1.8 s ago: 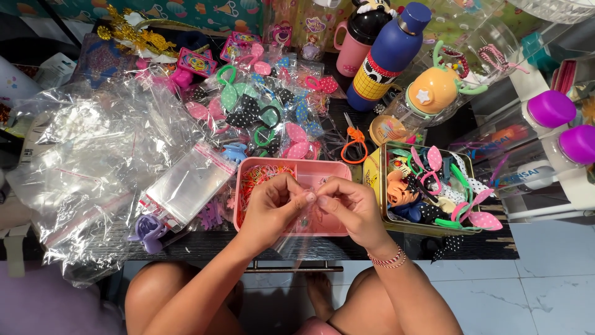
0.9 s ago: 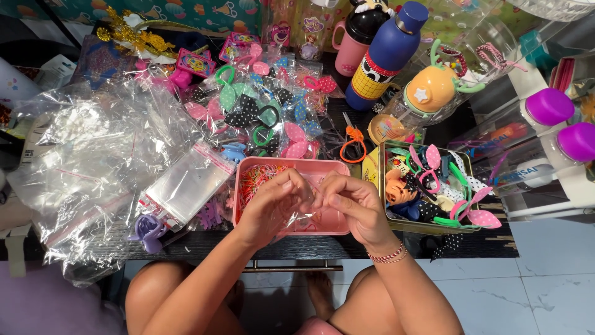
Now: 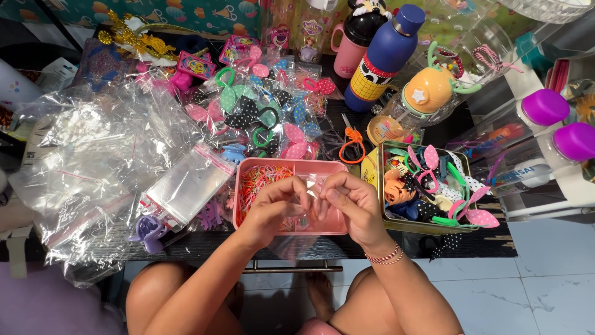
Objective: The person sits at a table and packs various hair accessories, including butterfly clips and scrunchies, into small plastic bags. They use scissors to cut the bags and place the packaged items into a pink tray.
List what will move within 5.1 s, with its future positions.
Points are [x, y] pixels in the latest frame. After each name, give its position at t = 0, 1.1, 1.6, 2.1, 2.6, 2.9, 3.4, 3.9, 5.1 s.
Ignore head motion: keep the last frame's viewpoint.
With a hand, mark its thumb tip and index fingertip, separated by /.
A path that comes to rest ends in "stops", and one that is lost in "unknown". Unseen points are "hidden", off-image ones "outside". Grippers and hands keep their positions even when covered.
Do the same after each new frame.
small clear plastic bag: [302, 219] [301, 190] [311, 185] [306, 193] [313, 188] [317, 172] [327, 168] [323, 172] [312, 172]
pink bunny-ear hair tie: [426, 167] [426, 167] [426, 167] [426, 167] [426, 167] [425, 161] [423, 151] [432, 138] [337, 166]
left hand: [305, 211]/[312, 208] [301, 203]/[288, 164] [288, 183]/[308, 153] [281, 178]/[294, 158] [294, 189]/[295, 172] [313, 193]/[312, 162] [338, 189]/[322, 158] [340, 189]/[317, 161] [343, 194]/[316, 142]
right hand: [327, 190]/[323, 196] [320, 189]/[297, 195] [325, 196]/[303, 165] [325, 203]/[295, 169] [343, 205]/[320, 171] [426, 168]/[417, 154] [422, 165]/[426, 168] [426, 146]/[429, 141] [336, 174]/[333, 181]

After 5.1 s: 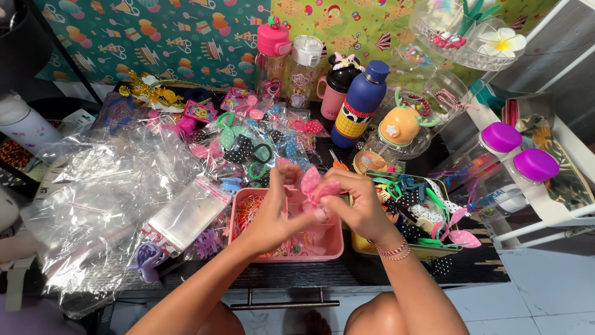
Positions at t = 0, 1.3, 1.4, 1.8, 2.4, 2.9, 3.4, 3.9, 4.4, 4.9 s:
small clear plastic bag: [297, 197] [299, 194] [294, 193] [302, 197] [302, 199] [308, 210] [309, 202] [307, 190] [307, 209] [307, 215]
pink bunny-ear hair tie: [317, 189] [299, 189] [294, 188] [300, 192] [298, 197] [306, 200] [309, 192] [307, 181] [309, 203] [309, 209]
left hand: [325, 215]/[300, 171] [296, 183]/[292, 183] [293, 180]/[289, 185] [300, 181]/[286, 177] [284, 173]/[283, 188] [303, 188]/[301, 186] [298, 183]/[298, 179] [321, 196]/[314, 180] [300, 184]/[304, 176] [312, 193]/[311, 185]
right hand: [317, 197]/[315, 203] [302, 201]/[304, 203] [304, 199]/[302, 199] [310, 192]/[316, 192] [318, 190]/[317, 193] [319, 195]/[316, 192] [322, 189]/[323, 185] [315, 188]/[316, 187] [306, 192]/[302, 187] [320, 184]/[319, 180]

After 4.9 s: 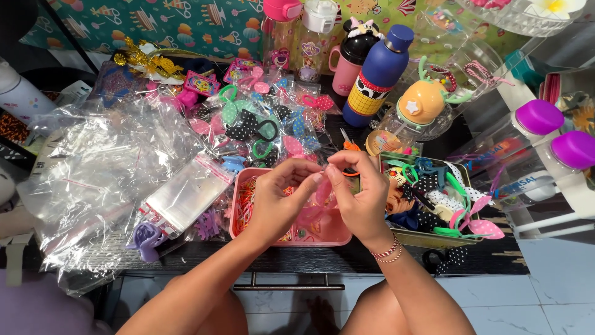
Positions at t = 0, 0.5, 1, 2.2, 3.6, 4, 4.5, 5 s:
small clear plastic bag: [316, 200] [319, 201] [316, 204] [316, 204] [313, 196] [293, 163] [283, 162] [281, 162]
pink bunny-ear hair tie: [319, 194] [320, 196] [318, 199] [315, 198] [313, 191] [293, 163] [284, 160] [282, 161]
left hand: [322, 176]/[321, 167] [320, 180]/[322, 174] [316, 177]/[322, 171] [317, 180]/[324, 180] [299, 170]/[307, 169] [267, 149]/[272, 148] [261, 144]/[265, 143] [263, 147]/[267, 145]
right hand: [332, 166]/[331, 161] [332, 164]/[330, 165] [325, 169]/[323, 171] [329, 172]/[330, 180] [347, 165]/[345, 168] [364, 163]/[365, 170] [375, 163]/[378, 163] [349, 182]/[352, 183]

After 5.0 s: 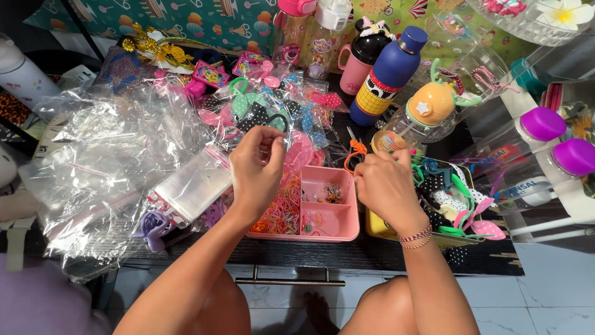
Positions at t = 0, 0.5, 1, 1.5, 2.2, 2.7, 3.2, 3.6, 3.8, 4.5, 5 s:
small clear plastic bag: [296, 156] [303, 155] [324, 181] [324, 191] [324, 196] [326, 198] [327, 199] [323, 208] [328, 205] [257, 84] [257, 87]
pink bunny-ear hair tie: [297, 154] [304, 154] [326, 174] [326, 184] [325, 186] [326, 189] [327, 194] [322, 203] [329, 203] [259, 77] [260, 84]
left hand: [278, 140]/[283, 139] [284, 143]/[290, 140] [312, 154]/[310, 145] [319, 165]/[325, 162] [314, 159]/[318, 156] [301, 166]/[315, 169] [304, 182]/[324, 182] [317, 170]/[316, 177] [314, 168]/[305, 183] [252, 96]/[245, 99] [300, 116]/[299, 97]
right hand: [358, 179]/[360, 181] [363, 165]/[356, 172] [337, 164]/[331, 159] [333, 165]/[330, 167] [338, 165]/[337, 157] [344, 171]/[339, 169] [330, 171]/[325, 170] [318, 182]/[321, 193] [331, 192]/[329, 195] [411, 159]/[400, 154] [458, 162]/[448, 158]

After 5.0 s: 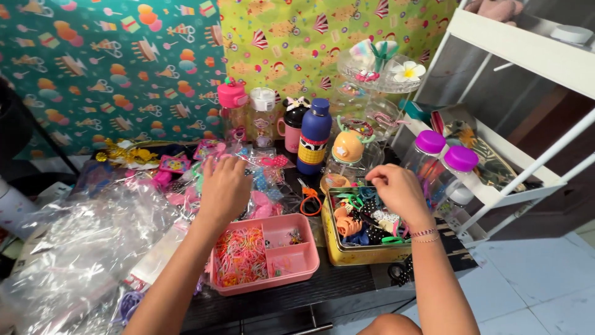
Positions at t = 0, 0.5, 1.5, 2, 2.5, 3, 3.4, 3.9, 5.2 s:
green bunny-ear hair tie: [351, 199] [348, 196] [253, 234] [259, 224] [264, 216] [263, 244] [263, 241] [262, 226] [259, 232]
stack of clear plastic bags: [158, 259] [158, 259] [158, 259] [183, 236] [193, 234] [198, 231] [202, 228] [184, 223] [162, 246]
small clear plastic bag: hidden hidden hidden hidden hidden hidden hidden [233, 199] [240, 214]
left hand: [249, 178]/[245, 165] [265, 175]/[264, 172] [179, 245]/[170, 225] [200, 255]/[187, 211] [193, 257]/[185, 206] [201, 254]/[190, 208] [207, 251]/[192, 211] [213, 232]/[175, 193] [232, 210]/[219, 181]
right hand: [372, 183]/[365, 182] [358, 200]/[350, 198] [256, 225]/[240, 219] [200, 230]/[201, 228] [211, 225]/[210, 232] [216, 221]/[212, 225] [222, 217]/[221, 218] [251, 188]/[254, 184] [248, 212]/[250, 215]

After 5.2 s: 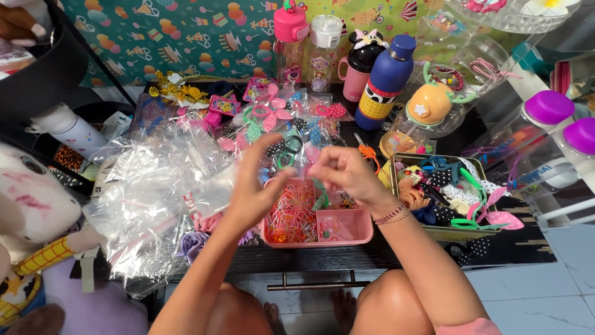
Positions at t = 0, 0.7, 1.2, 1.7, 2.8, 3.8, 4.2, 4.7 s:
green bunny-ear hair tie: [321, 194] [321, 191] [325, 202] [321, 187] [318, 179] stops
small clear plastic bag: [302, 172] [309, 190] [315, 190] [315, 190] [314, 182] [322, 184] [324, 194] [324, 196]
left hand: [297, 169]/[284, 134] [310, 175]/[306, 178] [317, 172]/[316, 172] [309, 168]/[308, 170] [305, 170]/[312, 179] [304, 179]/[304, 165] [340, 199]/[323, 190] [314, 189]/[312, 193]
right hand: [311, 170]/[313, 174] [317, 169]/[321, 172] [316, 183]/[315, 174] [324, 187]/[324, 178] [320, 184]/[321, 191] [323, 188]/[329, 193] [322, 190]/[322, 187] [331, 181]/[337, 183]

